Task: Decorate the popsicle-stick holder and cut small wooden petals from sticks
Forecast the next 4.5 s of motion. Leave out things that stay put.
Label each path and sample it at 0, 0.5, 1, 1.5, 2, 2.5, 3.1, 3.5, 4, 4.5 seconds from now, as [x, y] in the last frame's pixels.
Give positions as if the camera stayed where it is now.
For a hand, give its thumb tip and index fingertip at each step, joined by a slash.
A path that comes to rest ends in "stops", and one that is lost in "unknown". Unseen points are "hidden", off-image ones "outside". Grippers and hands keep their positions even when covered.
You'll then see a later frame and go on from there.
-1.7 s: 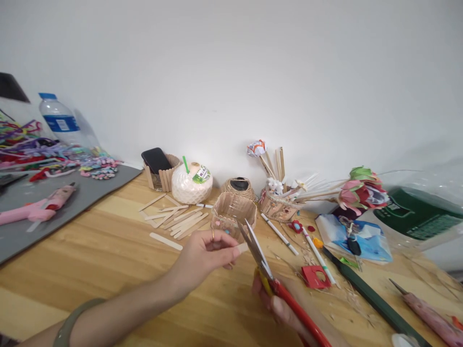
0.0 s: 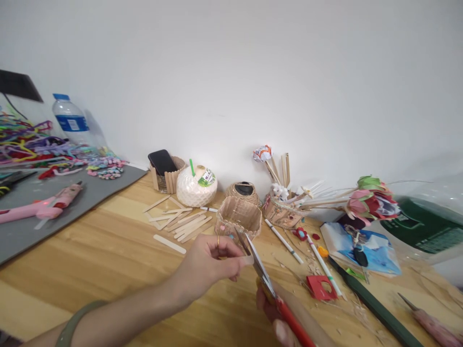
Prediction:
short wooden popsicle stick piece: [245, 261] [244, 259] [243, 256] [242, 255] [239, 253] [242, 240] [244, 253] stops
left hand: [253, 265]/[244, 266] [250, 261]/[242, 262] [247, 256]/[239, 255] [245, 253]/[238, 252] [244, 248]/[232, 247] [244, 242]/[234, 243] [252, 256]/[240, 257] [247, 252]/[244, 257] [250, 255]/[244, 260] [250, 256]/[244, 261]

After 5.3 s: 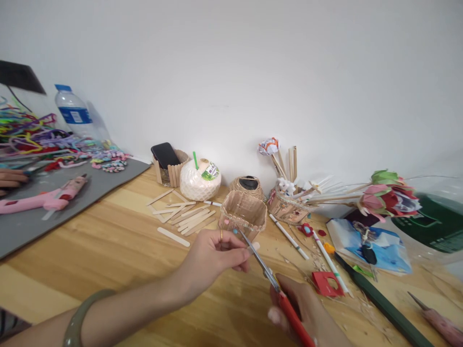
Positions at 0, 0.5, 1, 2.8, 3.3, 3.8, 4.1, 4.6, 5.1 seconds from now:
red and yellow handled scissors: [279, 291] [278, 291] [277, 289] hidden [272, 299] [273, 299] [295, 269] [268, 255] hidden
short wooden popsicle stick piece: [250, 249] [250, 248] [251, 249] [241, 271] [244, 276] [242, 279] [253, 282] [248, 243] [240, 239]
left hand: [254, 254]/[249, 258] [256, 251]/[246, 255] [258, 254]/[248, 260] [255, 272]/[242, 284] [254, 281]/[244, 288] [253, 280]/[245, 289] [261, 282]/[252, 288] [247, 246]/[244, 242] [249, 243]/[238, 245]
right hand: [256, 305]/[277, 312] [266, 305]/[263, 304] [265, 306]/[257, 298] unknown

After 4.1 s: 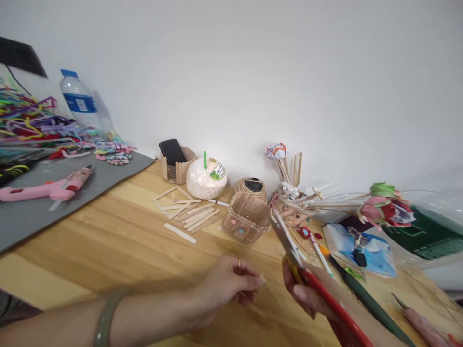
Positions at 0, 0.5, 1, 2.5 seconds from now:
red and yellow handled scissors: [302, 271] [275, 256] hidden [270, 276]
short wooden popsicle stick piece: [261, 280] [257, 244] [253, 241] [252, 240]
left hand: [270, 281]/[259, 286] [258, 247]/[254, 243] [262, 245]/[250, 246] [260, 245]/[248, 245]
right hand: [285, 283]/[295, 296] [253, 262]/[258, 264] unknown

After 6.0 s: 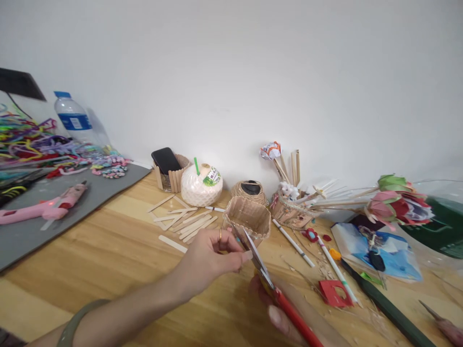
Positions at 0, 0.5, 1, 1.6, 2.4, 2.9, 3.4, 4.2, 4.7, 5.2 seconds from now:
short wooden popsicle stick piece: [247, 255] [247, 255] [247, 253] [246, 252] [242, 250] [244, 239] [242, 238] [246, 246] stops
left hand: [256, 256]/[242, 262] [253, 258]/[240, 263] [253, 254]/[241, 257] [249, 254]/[240, 255] [243, 249]/[239, 251] [245, 237]/[245, 236] [249, 240]/[238, 241] [251, 254]/[246, 254] [249, 251]/[247, 253] [247, 249]/[244, 254]

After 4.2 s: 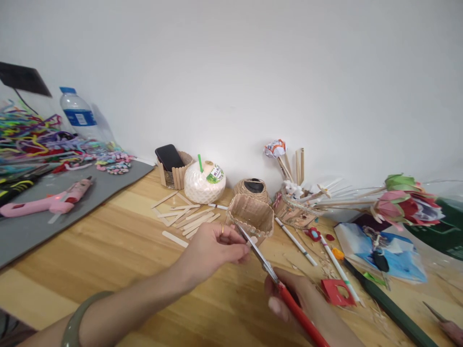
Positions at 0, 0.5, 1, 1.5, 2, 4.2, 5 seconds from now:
red and yellow handled scissors: [279, 284] [279, 285] [279, 286] [278, 288] [284, 281] [333, 262] [307, 275]
short wooden popsicle stick piece: [250, 243] [252, 243] [251, 242] [254, 249] [251, 284] hidden hidden
left hand: [255, 251]/[250, 251] [253, 248]/[251, 250] [251, 246]/[248, 251] [255, 257]/[251, 259] [258, 287]/[254, 291] [206, 222]/[206, 226] [274, 288]/[276, 298]
right hand: [261, 299]/[278, 305] [255, 299]/[273, 305] [256, 297]/[280, 305] [258, 301]/[271, 305] [269, 295]/[282, 299] [313, 257]/[314, 281] [278, 289]/[286, 289]

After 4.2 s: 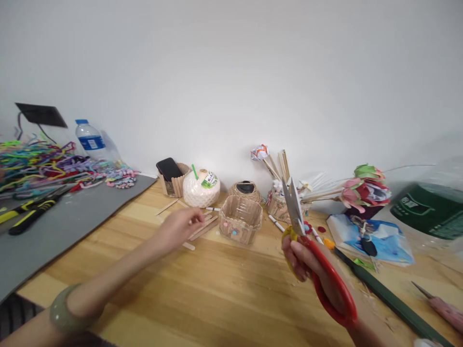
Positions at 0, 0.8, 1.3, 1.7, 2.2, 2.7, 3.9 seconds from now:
red and yellow handled scissors: [303, 242] [287, 257] [287, 261] [287, 260] [271, 267] stops
small wooden petal: hidden [262, 266] [261, 262] [258, 253] [243, 225] stops
left hand: [203, 222]/[204, 225] [256, 268]/[259, 276] [263, 262]/[257, 264] [259, 253]/[254, 257] [243, 226]/[240, 230] stops
right hand: [286, 239]/[291, 260] [263, 271]/[270, 270] [262, 266]/[269, 266] [260, 264]/[270, 267] [261, 278]/[254, 280] [252, 271]/[261, 284] [249, 275]/[273, 287]

